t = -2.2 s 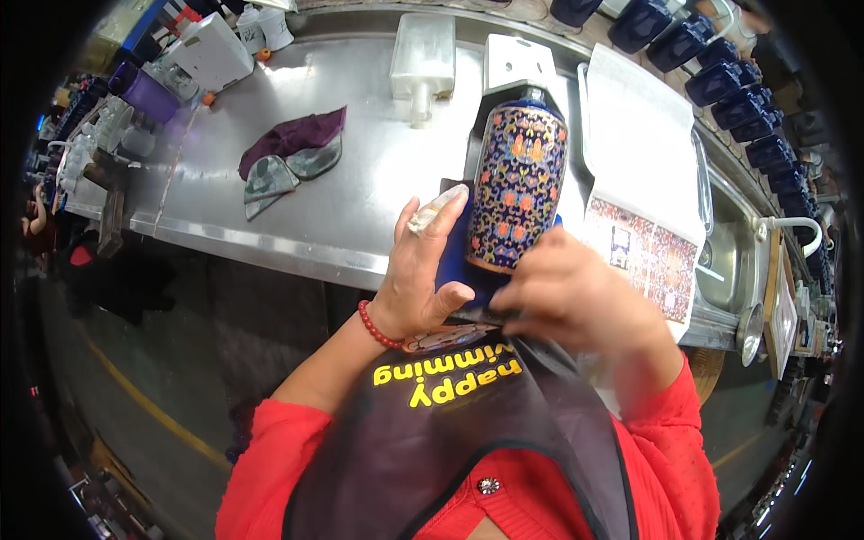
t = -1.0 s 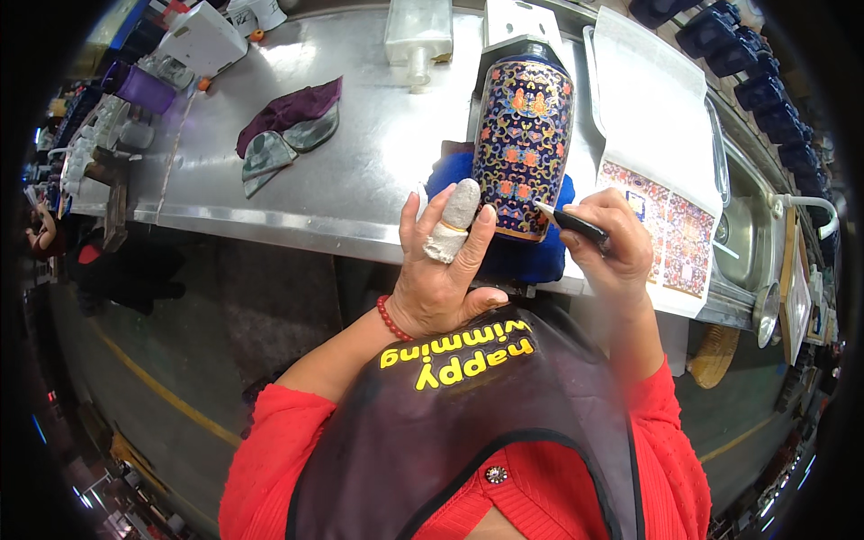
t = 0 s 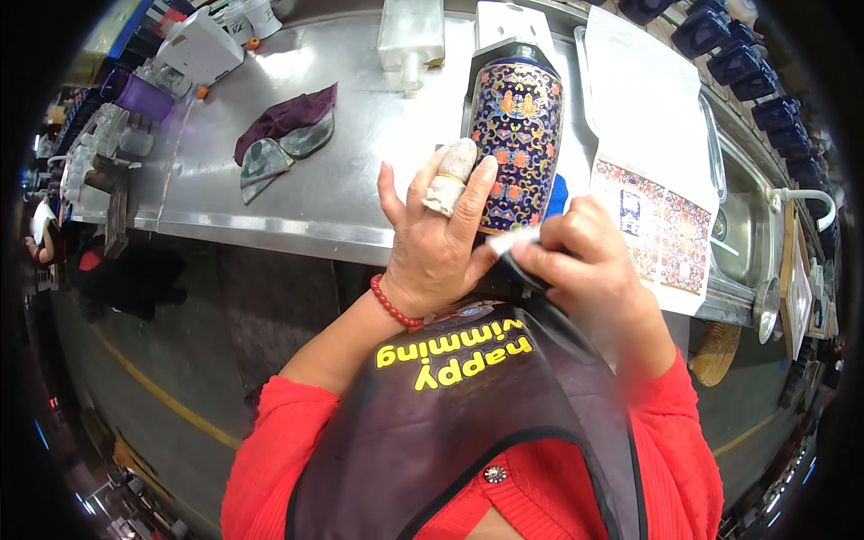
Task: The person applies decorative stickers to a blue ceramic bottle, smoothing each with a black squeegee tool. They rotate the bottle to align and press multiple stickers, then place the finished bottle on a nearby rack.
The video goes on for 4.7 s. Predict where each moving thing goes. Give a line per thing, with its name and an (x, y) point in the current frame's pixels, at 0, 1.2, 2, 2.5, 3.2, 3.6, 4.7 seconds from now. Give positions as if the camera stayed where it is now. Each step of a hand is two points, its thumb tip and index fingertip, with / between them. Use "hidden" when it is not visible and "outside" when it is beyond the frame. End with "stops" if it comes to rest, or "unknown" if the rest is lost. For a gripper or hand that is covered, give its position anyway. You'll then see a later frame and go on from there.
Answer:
black squeegee with taped edge: (520, 259) (570, 233) hidden hidden hidden hidden hidden
left hand: (502, 239)/(487, 164) (492, 242)/(495, 172) (499, 235)/(510, 171) (503, 235)/(499, 160) (487, 235)/(514, 196) (493, 239)/(493, 169) (477, 240)/(510, 238)
right hand: (544, 269)/(524, 252) (576, 225)/(578, 197) (536, 268)/(517, 231) (547, 270)/(530, 236) (530, 270)/(523, 233) (537, 263)/(546, 220) (526, 263)/(535, 218)

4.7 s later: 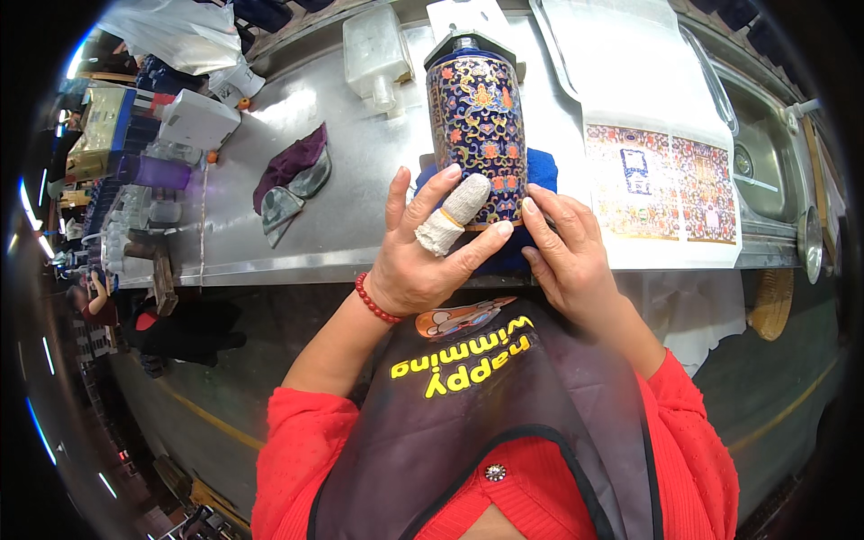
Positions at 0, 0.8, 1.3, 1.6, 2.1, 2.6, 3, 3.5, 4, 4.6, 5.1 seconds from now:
black squeegee with taped edge: hidden (565, 217) (569, 180) (545, 194) (550, 198) (546, 203) (556, 204) (553, 206) (555, 205) (514, 152) (547, 90)
left hand: (475, 238)/(503, 229) (479, 257)/(493, 223) (495, 239)/(473, 162) (491, 241)/(448, 162) (497, 251)/(457, 167) (500, 241)/(485, 182) (487, 219)/(494, 182) (479, 183)/(467, 124) (479, 192)/(449, 124) (490, 240)/(456, 171) (511, 166)/(489, 81)
right hand: (534, 250)/(524, 203) (549, 224)/(556, 202) (559, 171)/(567, 149) (539, 190)/(538, 169) (545, 187)/(542, 172) (540, 191)/(537, 177) (552, 187)/(551, 178) (547, 189)/(547, 181) (548, 184)/(550, 170) (506, 168)/(507, 143) (542, 101)/(544, 88)

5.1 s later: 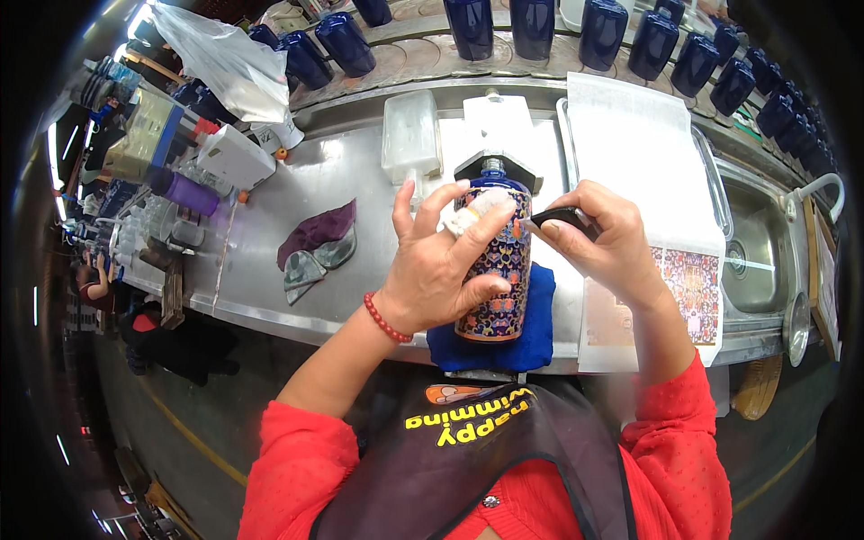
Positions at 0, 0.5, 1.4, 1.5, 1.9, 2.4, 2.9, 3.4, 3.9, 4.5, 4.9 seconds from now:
black squeegee with taped edge: (556, 219) (562, 226) hidden hidden hidden hidden (543, 210) (518, 281) (508, 278) (553, 187) (523, 225)
left hand: (515, 288)/(508, 207) (507, 255)/(498, 195) (513, 263)/(496, 189) (507, 265)/(491, 184) (518, 286)/(506, 196) (480, 345)/(444, 255) (498, 338)/(458, 262) (505, 340)/(455, 254) (501, 334)/(454, 254) (497, 341)/(450, 250) (498, 345)/(450, 251)
right hand: (550, 229)/(554, 216) (556, 227)/(561, 216) (547, 242)/(522, 197) (548, 244)/(521, 199) (540, 240)/(526, 196) (496, 293)/(504, 278) (536, 226)/(540, 206) (509, 289)/(506, 265) (520, 284)/(508, 274) (536, 208)/(548, 184) (529, 228)/(519, 206)

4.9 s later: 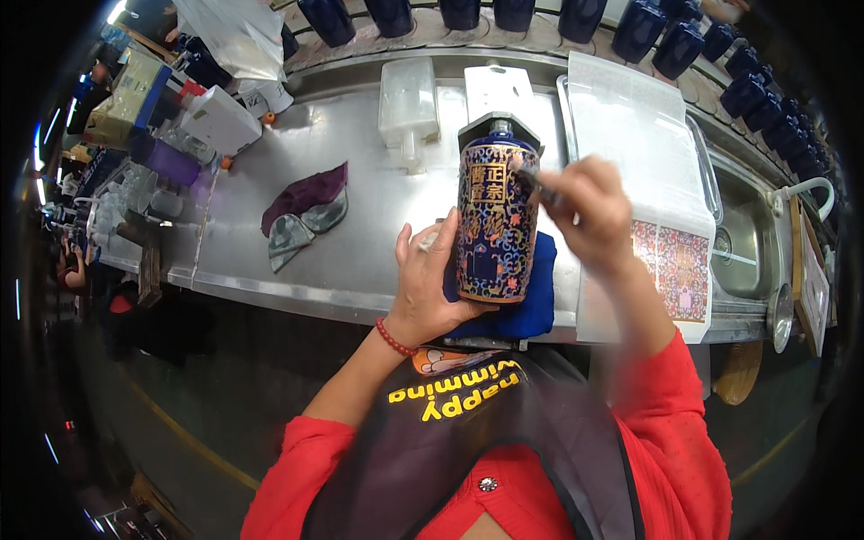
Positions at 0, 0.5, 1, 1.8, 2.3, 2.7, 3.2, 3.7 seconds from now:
black squeegee with taped edge: (535, 185) (575, 193) (558, 172) (526, 147) (521, 146) (535, 151) (585, 168) hidden
left hand: (497, 313)/(451, 213) (505, 309)/(454, 209) (493, 304)/(468, 216) (509, 305)/(474, 213) (501, 300)/(476, 212) (506, 305)/(467, 209) (511, 319)/(480, 209) (516, 236)/(491, 153)
right hand: (539, 190)/(534, 166) (574, 174)/(566, 165) (562, 148)/(552, 131) (525, 130)/(525, 113) (520, 121)/(519, 107) (532, 132)/(530, 117) (585, 152)/(586, 131) (563, 191)/(532, 152)

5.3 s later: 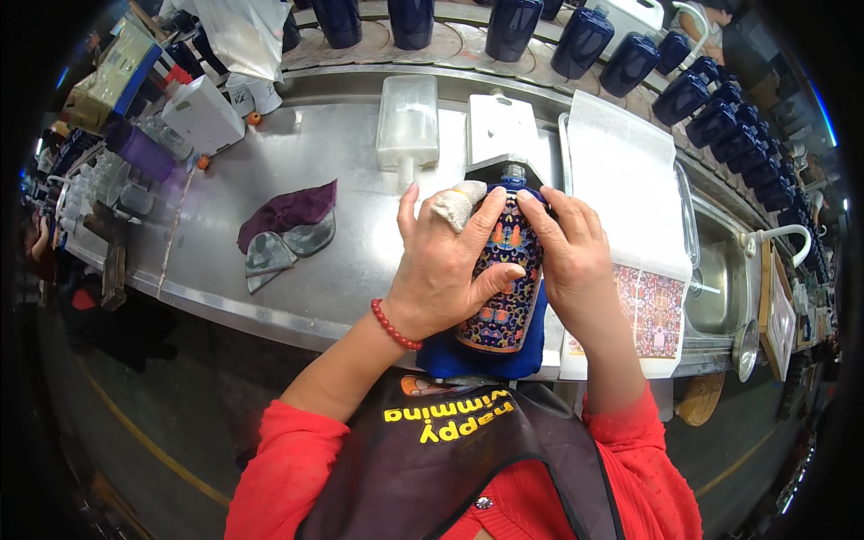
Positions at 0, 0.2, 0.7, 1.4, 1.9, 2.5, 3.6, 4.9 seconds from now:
black squeegee with taped edge: hidden hidden hidden (562, 201) (533, 313) (506, 376) (519, 356) (517, 369)
right hand: (548, 244)/(523, 195) (545, 245)/(520, 195) (561, 247)/(549, 199) (548, 209)/(562, 182) (521, 324)/(516, 306) (517, 375)/(514, 359) (535, 359)/(529, 352) (522, 363)/(515, 353)

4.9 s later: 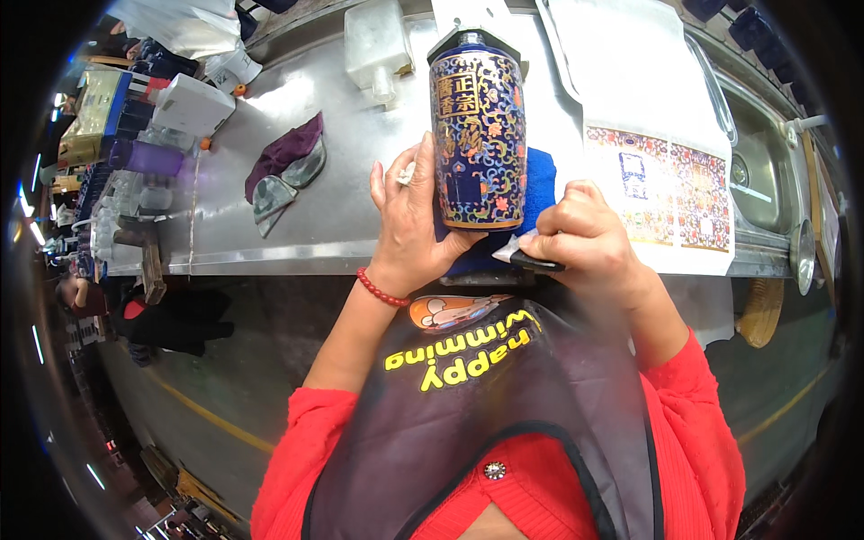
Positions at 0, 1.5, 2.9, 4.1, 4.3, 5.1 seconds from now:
black squeegee with taped edge: (528, 256) (542, 220) (541, 221) (559, 212) (525, 223) (517, 214)
left hand: (496, 237)/(425, 136) (477, 227)/(431, 151) (471, 230)/(505, 223) (476, 234)/(431, 146) (485, 223)/(434, 131) (480, 226)/(429, 144)
right hand: (537, 251)/(519, 235) (531, 203)/(537, 197) (534, 203)/(536, 196) (551, 196)/(561, 184) (521, 213)/(531, 195) (512, 200)/(519, 172)

